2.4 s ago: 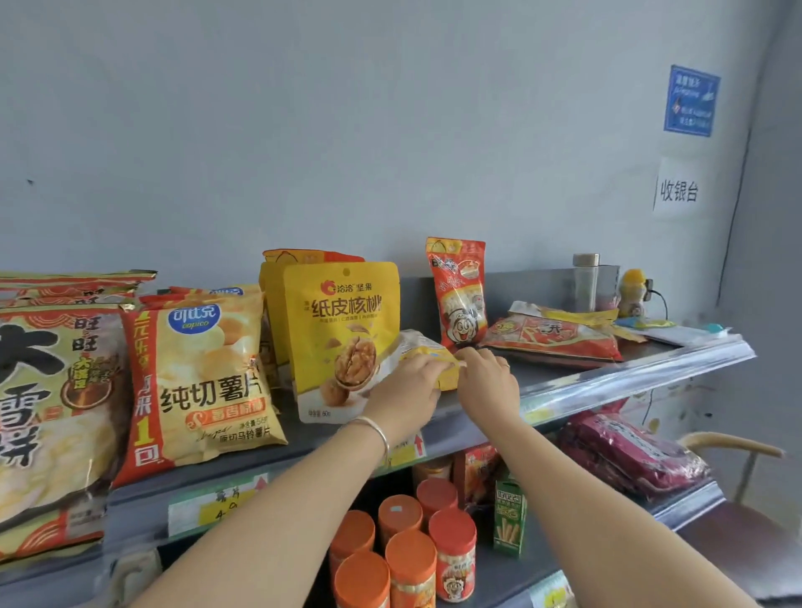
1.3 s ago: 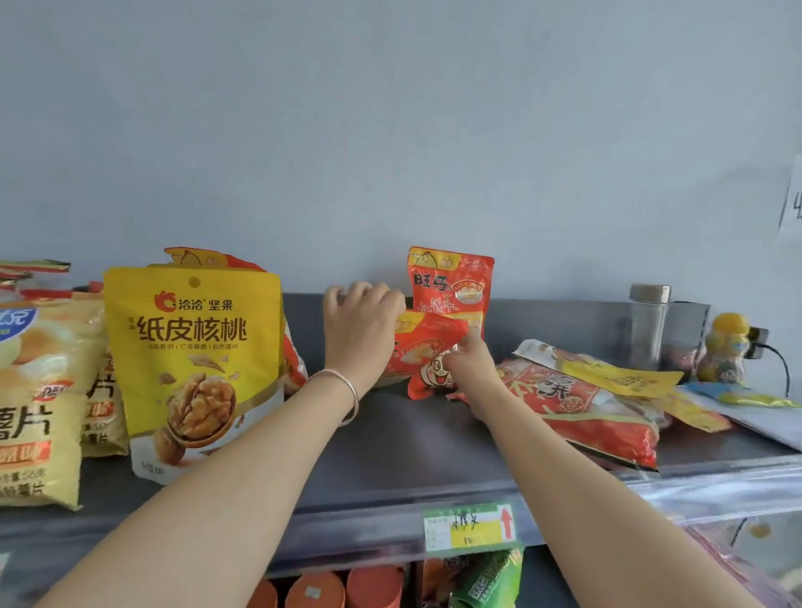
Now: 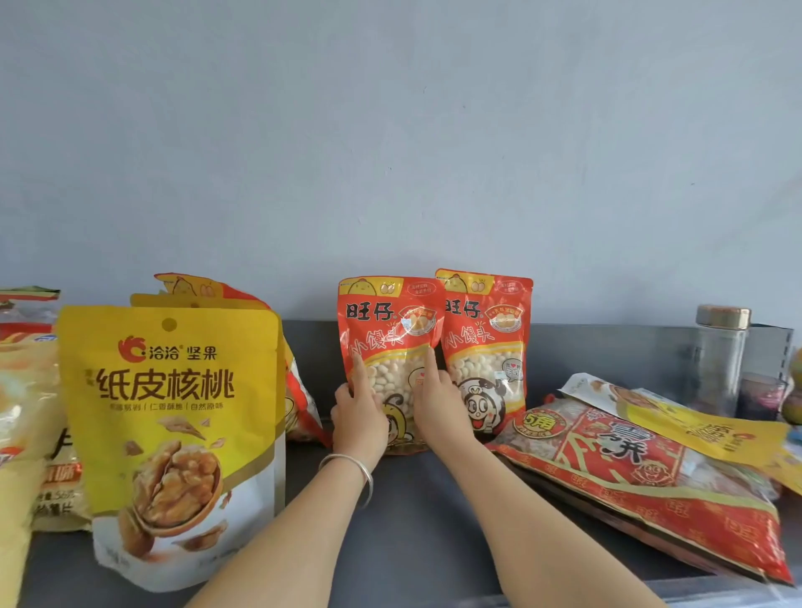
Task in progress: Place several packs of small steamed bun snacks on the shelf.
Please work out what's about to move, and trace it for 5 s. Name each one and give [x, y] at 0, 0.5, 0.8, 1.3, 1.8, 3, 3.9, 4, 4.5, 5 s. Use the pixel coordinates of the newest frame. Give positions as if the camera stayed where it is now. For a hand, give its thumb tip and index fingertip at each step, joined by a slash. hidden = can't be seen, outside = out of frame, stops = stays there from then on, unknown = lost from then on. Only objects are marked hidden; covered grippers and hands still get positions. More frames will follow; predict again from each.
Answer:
red steamed bun snack bag with bee cartoon: [390, 364] [390, 365] [387, 365] [388, 357] [406, 284] stops
red steamed bun snack bag with cow cartoon: [484, 351] [483, 352] [481, 354] [522, 282] [410, 381] [422, 357] [413, 383] stops
yellow walnut pouch: [683, 424] [683, 424] [683, 424] [683, 424] [683, 424] [683, 424] [639, 405] [651, 416] [672, 401] [623, 337]
left hand: [375, 391]/[352, 348] [444, 408]/[442, 353] [409, 421]/[430, 364] [417, 395]/[398, 349] [382, 360]/[370, 370] [435, 428]/[413, 362] [629, 429]/[621, 381] [661, 432]/[652, 388] [670, 423]/[657, 396] [605, 334]/[579, 303]
right hand: [422, 383]/[433, 342] [500, 361]/[524, 341] [487, 366]/[496, 367] [524, 296]/[532, 301] [429, 372]/[438, 382] [437, 399]/[445, 351] [696, 413]/[684, 409] [733, 430]/[724, 424] [747, 434]/[737, 415] [691, 307]/[688, 306]

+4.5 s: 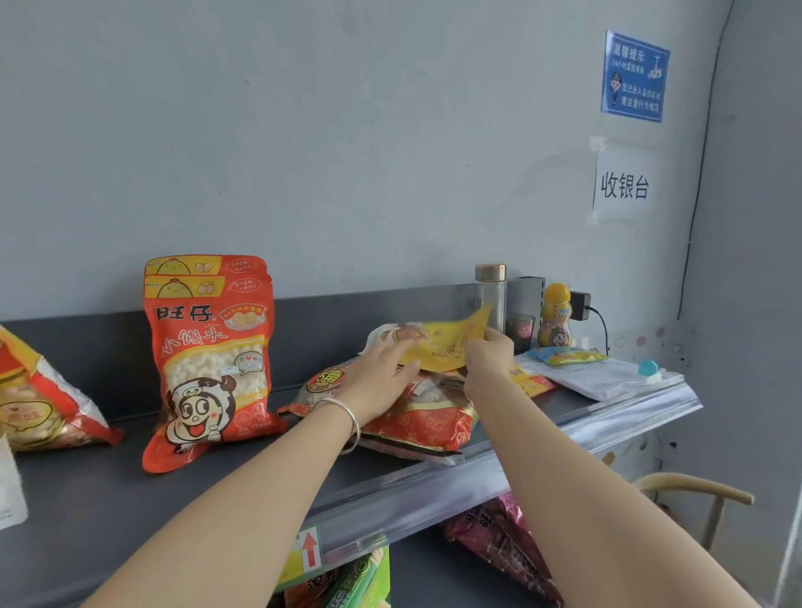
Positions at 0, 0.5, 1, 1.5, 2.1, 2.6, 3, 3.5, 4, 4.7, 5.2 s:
yellow walnut pouch: [435, 342] [377, 295] [270, 311] [113, 353] outside outside outside outside outside outside outside
red steamed bun snack bag with bee cartoon: [44, 395] [44, 395] [44, 395] [44, 395] [44, 395] [44, 395] [44, 395] [44, 395] [18, 311] [132, 271] [189, 368]
left hand: [418, 358]/[417, 339] [358, 293]/[340, 269] [217, 294]/[214, 291] [51, 365]/[2, 288] outside outside outside outside/[21, 435] outside/[21, 431] [64, 407]/[85, 349] [199, 449]/[91, 341]
right hand: [476, 357]/[465, 344] [406, 264]/[398, 263] [307, 310]/[297, 321] [214, 331]/[195, 368] outside [46, 389]/[46, 390] [81, 368]/[78, 360] [37, 388]/[42, 349] [54, 334]/[42, 360] [189, 287]/[167, 304] [265, 324]/[250, 334]

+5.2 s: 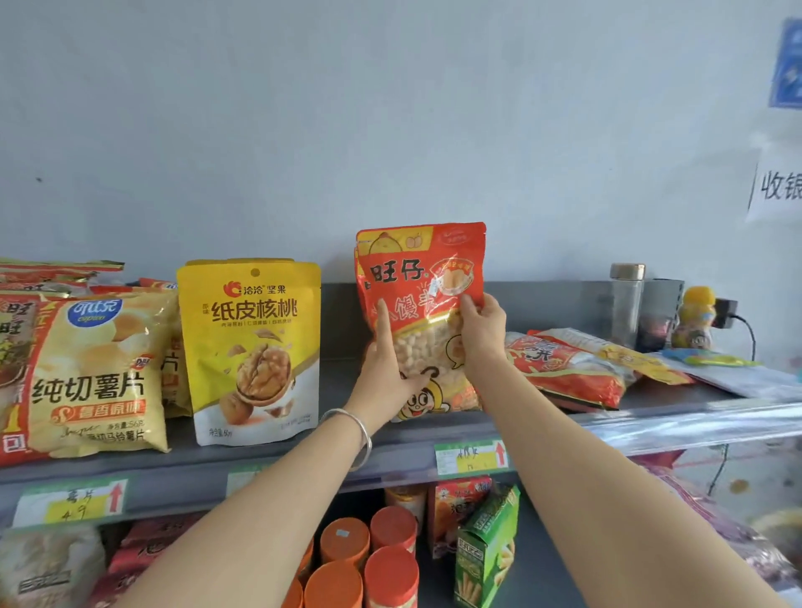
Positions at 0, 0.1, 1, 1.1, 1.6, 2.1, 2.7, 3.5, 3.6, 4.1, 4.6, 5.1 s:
red steamed bun snack bag with bee cartoon: [422, 320] [421, 322] [414, 337] [420, 342] [424, 360] stops
red steamed bun snack bag with cow cartoon: [614, 353] [614, 353] [614, 353] [614, 353] [657, 359] [614, 346] [592, 304] [488, 260] [472, 270] [446, 329] [428, 335] [419, 327]
left hand: [430, 373]/[383, 294] [425, 370]/[380, 298] [429, 360]/[423, 330] [444, 354]/[445, 329] [587, 342]/[588, 322] [610, 355]/[612, 337] [589, 316]/[575, 281] [486, 268]/[465, 254] [469, 279]/[443, 262] [454, 395]/[433, 335] [437, 399]/[427, 339] [424, 361]/[364, 328]
right hand: [467, 296]/[457, 302] [451, 297]/[454, 294] [443, 346]/[448, 324] [460, 338]/[460, 317] [594, 342]/[588, 326] [665, 363]/[651, 361] [649, 275]/[637, 286] [500, 281]/[504, 273] [479, 296]/[490, 281] [452, 346]/[474, 323] [433, 371]/[455, 325] [428, 369]/[446, 316]

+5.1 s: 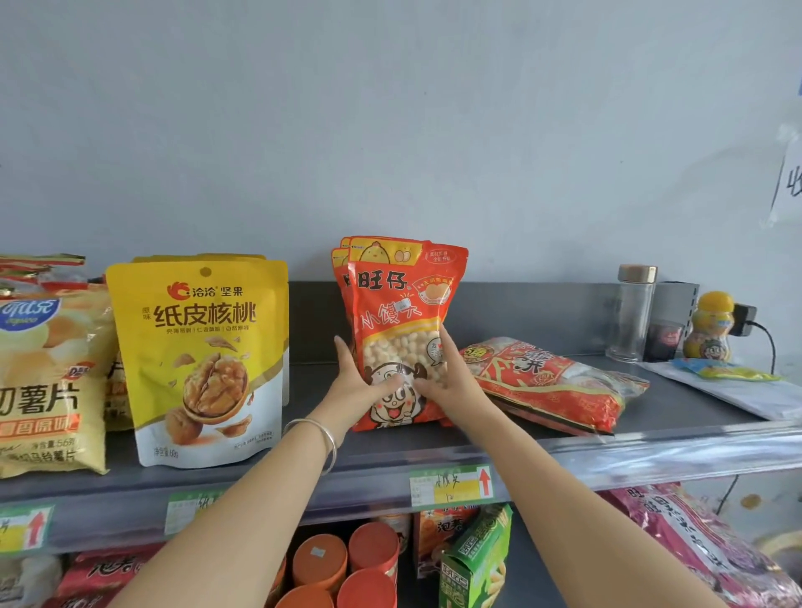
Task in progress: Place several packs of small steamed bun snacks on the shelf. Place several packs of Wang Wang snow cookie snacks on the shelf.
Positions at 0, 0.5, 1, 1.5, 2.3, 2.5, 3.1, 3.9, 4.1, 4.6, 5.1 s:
red Wang Wang snow cookie bag: [545, 384] [545, 384] [545, 384] [551, 382] [534, 370] [529, 372] [567, 300] [138, 233] outside outside outside
left hand: [404, 372]/[342, 332] [401, 364]/[349, 325] [402, 379]/[397, 332] [482, 379]/[491, 349] [549, 383]/[544, 345] [553, 379]/[545, 347] [551, 289]/[489, 277] outside outside outside outside
right hand: [409, 380]/[432, 322] [420, 351]/[431, 314] [428, 355]/[434, 342] [506, 345]/[501, 321] [596, 351]/[631, 359] [579, 356]/[585, 375] [632, 334]/[623, 325] [169, 307]/[193, 272] outside outside outside

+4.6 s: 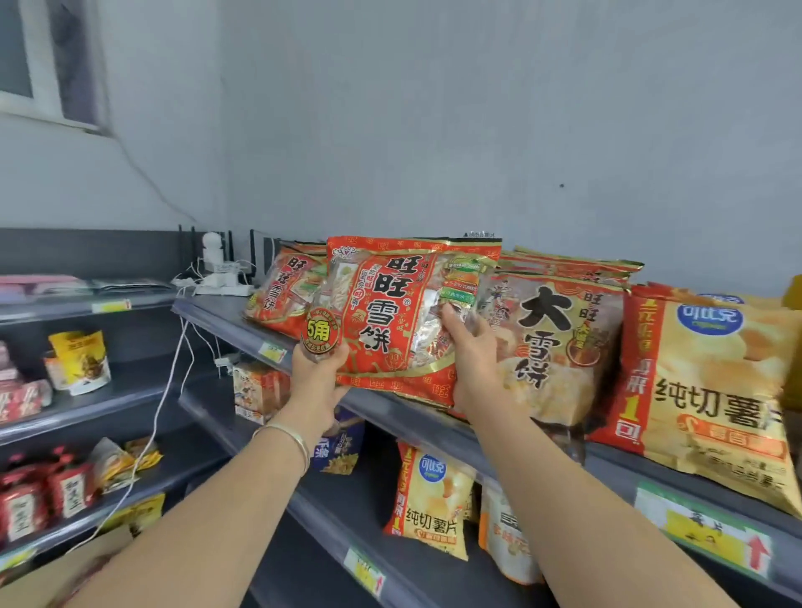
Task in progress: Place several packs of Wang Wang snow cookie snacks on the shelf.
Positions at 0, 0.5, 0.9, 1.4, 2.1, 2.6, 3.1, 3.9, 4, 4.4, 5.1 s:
red Wang Wang snow cookie bag: [399, 316] [371, 297] [372, 324] [385, 329] [384, 337] [392, 346] stops
red Wang Wang snow cookie bag: [380, 264] [380, 264] [380, 264] [380, 264] [380, 264] [380, 264] [380, 264] [380, 264] [380, 264] [390, 267] [397, 269]
red Wang Wang snow cookie bag: [399, 258] [399, 258] [399, 258] [399, 258] [399, 258] [399, 258] [407, 263] [435, 266] [435, 265] [429, 261] [429, 261]
left hand: [350, 345]/[327, 335] [322, 314]/[306, 300] [336, 297]/[325, 290] [343, 302]/[335, 284] [365, 270]/[370, 256] [393, 251]/[401, 244] [400, 257]/[401, 258] [419, 252]/[426, 255] [419, 251]/[425, 249] [408, 263]/[411, 261] [411, 270]/[417, 262]
right hand: [439, 308]/[462, 312] [392, 287]/[412, 288] [387, 294]/[415, 294] [392, 313]/[418, 303] [384, 266]/[392, 261] [410, 251]/[418, 239] [412, 268]/[418, 266] [446, 264]/[449, 261] [445, 258]/[449, 249] [419, 265]/[426, 261] [439, 269]/[436, 271]

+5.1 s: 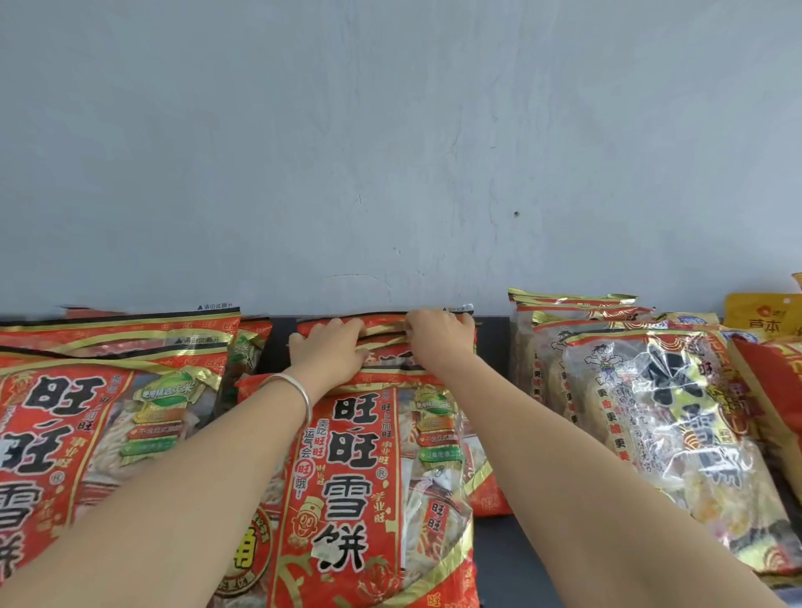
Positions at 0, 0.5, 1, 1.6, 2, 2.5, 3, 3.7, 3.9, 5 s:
red Wang Wang snow cookie bag: [351, 495] [336, 493] [388, 459] [402, 464] [400, 467] [398, 470] [393, 466] [403, 477] stops
red Wang Wang snow cookie bag: [69, 458] [69, 458] [69, 458] [69, 458] [69, 458] [69, 458] [69, 458] [69, 458] [65, 459] [188, 466]
left hand: [368, 342]/[363, 326] [341, 373]/[312, 333] [377, 386]/[329, 351] [361, 401]/[323, 365] [343, 408]/[286, 375] [312, 347]/[311, 354] [328, 342]/[300, 337] [259, 404]/[257, 392] [167, 411]/[176, 400] [61, 325]/[66, 337]
right hand: [422, 333]/[412, 337] [377, 368]/[382, 358] [422, 347]/[413, 327] [371, 400]/[372, 362] [360, 417]/[357, 380] [379, 341]/[377, 342] [376, 336]/[384, 342] [306, 387]/[310, 356] [213, 400]/[224, 371] [116, 321]/[134, 336]

